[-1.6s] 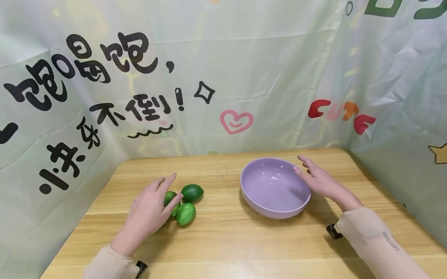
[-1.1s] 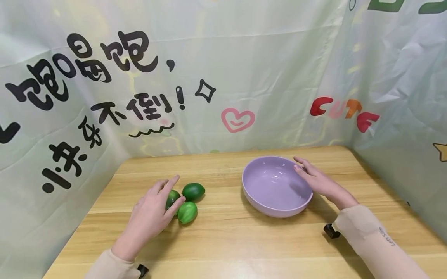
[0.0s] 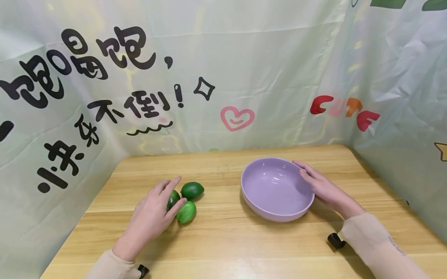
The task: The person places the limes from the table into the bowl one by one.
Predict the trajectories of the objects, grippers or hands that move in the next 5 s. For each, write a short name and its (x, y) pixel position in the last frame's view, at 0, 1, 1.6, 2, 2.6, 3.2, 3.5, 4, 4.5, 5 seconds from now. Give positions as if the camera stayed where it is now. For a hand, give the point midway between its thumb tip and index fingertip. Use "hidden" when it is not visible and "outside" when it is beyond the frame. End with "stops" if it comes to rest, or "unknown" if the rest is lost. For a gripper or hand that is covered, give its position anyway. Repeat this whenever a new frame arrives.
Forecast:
bright green lime: (186, 212) (186, 212) (186, 212) (186, 212) (186, 212) (186, 212) (187, 211) (188, 212) (195, 214) (197, 213)
left hand: (186, 189) (192, 190) (193, 193) (198, 199) (202, 208) (201, 213) (200, 215) (194, 216) (206, 219) (209, 217)
right hand: (300, 167) (307, 178) (308, 180) stops

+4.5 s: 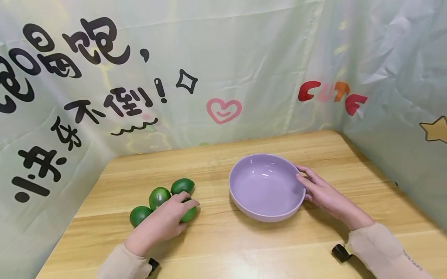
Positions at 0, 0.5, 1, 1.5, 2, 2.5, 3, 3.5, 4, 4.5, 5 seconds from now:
bright green lime: (186, 211) (188, 210) (190, 208) (191, 207) (192, 206) (196, 200) (201, 195) (206, 188) (216, 181) (228, 179) (239, 180)
left hand: (196, 216) (199, 214) (200, 213) (202, 212) (203, 211) (206, 204) (210, 198) (217, 192) (227, 185) (238, 183) (249, 184)

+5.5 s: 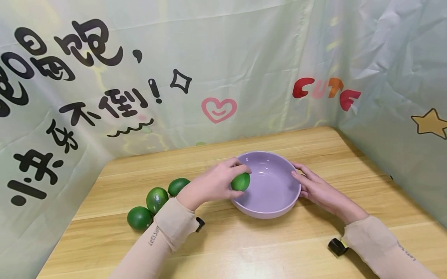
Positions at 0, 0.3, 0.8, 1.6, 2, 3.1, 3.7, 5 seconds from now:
bright green lime: (240, 181) (243, 183) (246, 186) (249, 190) (250, 191) stops
left hand: (250, 185) (252, 187) (257, 191) (259, 195) (260, 197) (260, 198) (252, 196) (191, 208)

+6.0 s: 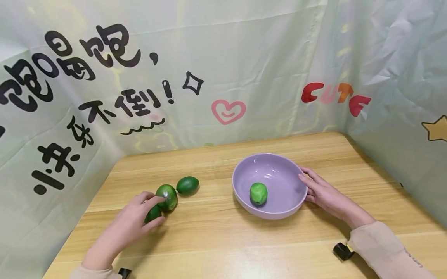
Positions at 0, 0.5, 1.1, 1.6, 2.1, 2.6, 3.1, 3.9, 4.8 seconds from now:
left hand: (169, 211) (159, 213) stops

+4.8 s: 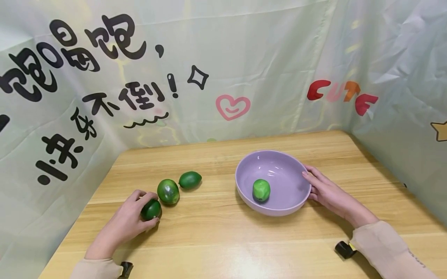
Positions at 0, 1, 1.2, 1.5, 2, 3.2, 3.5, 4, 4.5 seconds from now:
dark green lime: (151, 210) (150, 209) (149, 208) (146, 207) (146, 204) (158, 192) (164, 190) (176, 185) (182, 183)
left hand: (161, 210) (160, 210) (159, 209) (157, 209) (156, 206) (168, 193) (174, 192) (185, 187) (192, 185)

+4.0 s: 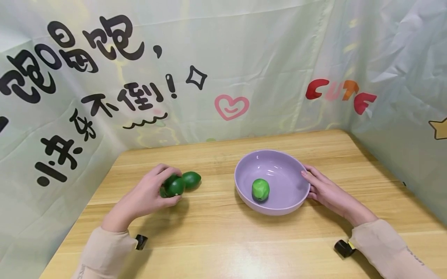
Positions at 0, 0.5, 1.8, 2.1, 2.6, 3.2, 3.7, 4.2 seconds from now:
dark green lime: (175, 185) (181, 183) (197, 176) (201, 176) (206, 177) (211, 176) (218, 176) (227, 178)
left hand: (184, 188) (191, 185) (208, 180) (211, 180) (217, 181) (221, 181) (228, 181) (238, 182)

